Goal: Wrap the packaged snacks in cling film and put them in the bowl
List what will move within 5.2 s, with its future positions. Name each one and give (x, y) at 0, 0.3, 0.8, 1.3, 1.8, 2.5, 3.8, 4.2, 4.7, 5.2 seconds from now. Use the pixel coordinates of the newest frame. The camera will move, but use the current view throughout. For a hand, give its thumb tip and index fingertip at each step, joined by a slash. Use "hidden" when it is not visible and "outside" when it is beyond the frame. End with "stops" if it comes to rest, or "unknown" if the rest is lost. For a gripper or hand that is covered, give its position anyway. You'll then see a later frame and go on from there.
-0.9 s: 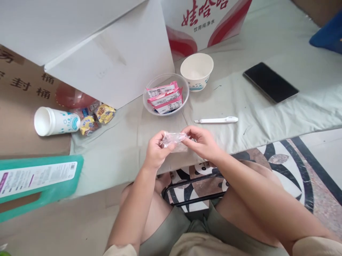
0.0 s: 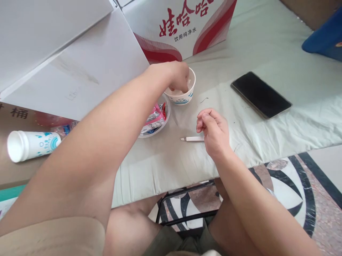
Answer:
clear cling film piece: (168, 90) (174, 90) (181, 90) stops
clear cling film sheet: (87, 133) (87, 133) (87, 133) (87, 133) (91, 131) (134, 167) (154, 155) (151, 154) (150, 156) (149, 157)
yellow snack packet: (87, 133) (87, 133) (87, 133) (87, 133) (91, 131) (134, 164) (154, 153) stops
white utility knife: (196, 139) (196, 139) (196, 139) (196, 139) (196, 139) (196, 139) (161, 164) (167, 162) (188, 141) (191, 150)
left hand: (180, 91)/(179, 91) (181, 91)/(188, 91) (140, 69)/(148, 68) (94, 159)/(90, 154) (100, 139)/(90, 126) (133, 177)/(145, 158) (158, 162)/(152, 147) (151, 160)/(145, 146) (150, 161)/(146, 151) (152, 164)/(146, 161)
right hand: (199, 114)/(198, 120) (197, 115)/(197, 121) (178, 130)/(180, 138) (104, 187)/(116, 188) (104, 184)/(114, 186) (141, 171)/(151, 168) (164, 164)/(174, 170) (171, 163)/(179, 168) (186, 142)/(188, 136) (159, 165)/(157, 154)

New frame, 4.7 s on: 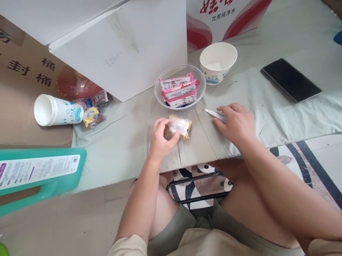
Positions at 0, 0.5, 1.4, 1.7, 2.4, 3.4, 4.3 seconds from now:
clear cling film sheet: (179, 127) (180, 127) (179, 132) (178, 130) (185, 130) (182, 150) (185, 147)
yellow snack packet: (179, 127) (180, 127) (187, 130) stops
white utility knife: (217, 116) (225, 121) stops
left hand: (178, 133)/(174, 124) (181, 134)/(175, 132) (170, 128)/(166, 134) (157, 132)/(155, 137) (157, 120)/(156, 126) (179, 168)/(174, 178) (161, 118)/(161, 124)
right hand: (214, 119)/(214, 114) (188, 136)/(185, 126) (195, 132)/(198, 133) (204, 124)/(207, 124) (220, 112)/(216, 113) (213, 152)/(207, 149) (199, 146)/(201, 144)

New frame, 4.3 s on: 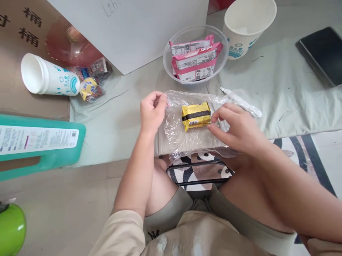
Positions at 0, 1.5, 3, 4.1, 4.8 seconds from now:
yellow snack packet: (196, 114) (192, 116) (198, 34) stops
yellow snack packet: (197, 123) (192, 124) (238, 8) (226, 45) (226, 45)
left hand: (167, 93)/(166, 102) (180, 101)/(181, 101) (177, 102)/(179, 104) (174, 99)/(179, 108) (161, 106)/(169, 112)
right hand: (208, 128)/(210, 126) (193, 128)/(189, 108) (222, 17)/(237, 14) (206, 122)/(200, 120) (208, 113)/(204, 104)

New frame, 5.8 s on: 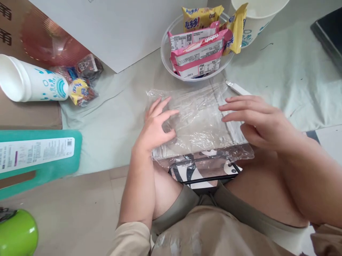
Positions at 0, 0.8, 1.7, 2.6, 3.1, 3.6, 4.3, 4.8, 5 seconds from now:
clear cling film sheet: (198, 125) (199, 114) (206, 108) (206, 113) (208, 113) (199, 112) (196, 114) (205, 145) (199, 153)
left hand: (169, 128)/(178, 113) (174, 170)/(181, 139) (176, 145)/(176, 133) (162, 126)/(165, 132) (169, 124)/(170, 130) unknown
right hand: (242, 119)/(221, 119) (237, 129)/(233, 128) (238, 119)/(231, 121) (251, 99)/(237, 111) (257, 92)/(243, 112) (239, 99)/(240, 109) (232, 111)/(241, 85) (217, 130)/(215, 91) (195, 138)/(189, 105)

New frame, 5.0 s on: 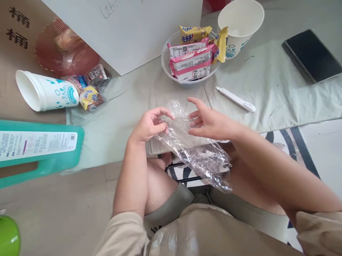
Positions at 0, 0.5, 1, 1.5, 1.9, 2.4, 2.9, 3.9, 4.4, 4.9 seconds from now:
clear cling film sheet: (192, 146) (189, 116) (194, 106) (197, 125) (200, 128) (195, 120) (193, 116) (193, 113) (197, 112) (207, 133)
left hand: (167, 127)/(170, 118) (163, 95)/(167, 97) (181, 101)/(175, 97) (185, 107)/(179, 105) (180, 105)/(172, 114) (175, 108)/(175, 108) (178, 109)/(167, 90) (179, 104)/(175, 104) (181, 114)/(179, 113) (191, 133)/(197, 112)
right hand: (189, 132)/(185, 104) (205, 114)/(202, 113) (203, 108)/(202, 101) (204, 108)/(202, 102) (207, 101)/(210, 105) (208, 104)/(204, 90) (207, 103)/(211, 81) (202, 103)/(206, 102) (215, 103)/(209, 105) (204, 131)/(200, 128)

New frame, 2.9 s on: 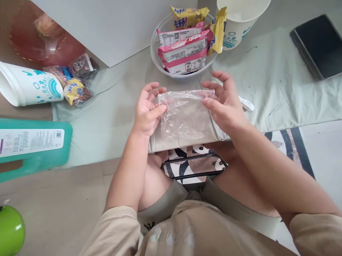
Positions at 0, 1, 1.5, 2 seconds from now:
clear cling film sheet: (184, 115) (184, 113) (189, 111) (198, 135)
left hand: (167, 107)/(158, 86) (168, 102)/(164, 102) (171, 113)/(169, 112) (181, 134)/(189, 112)
right hand: (199, 101)/(205, 77) (193, 102)/(199, 100) (208, 102)/(202, 104) (194, 133)/(192, 128)

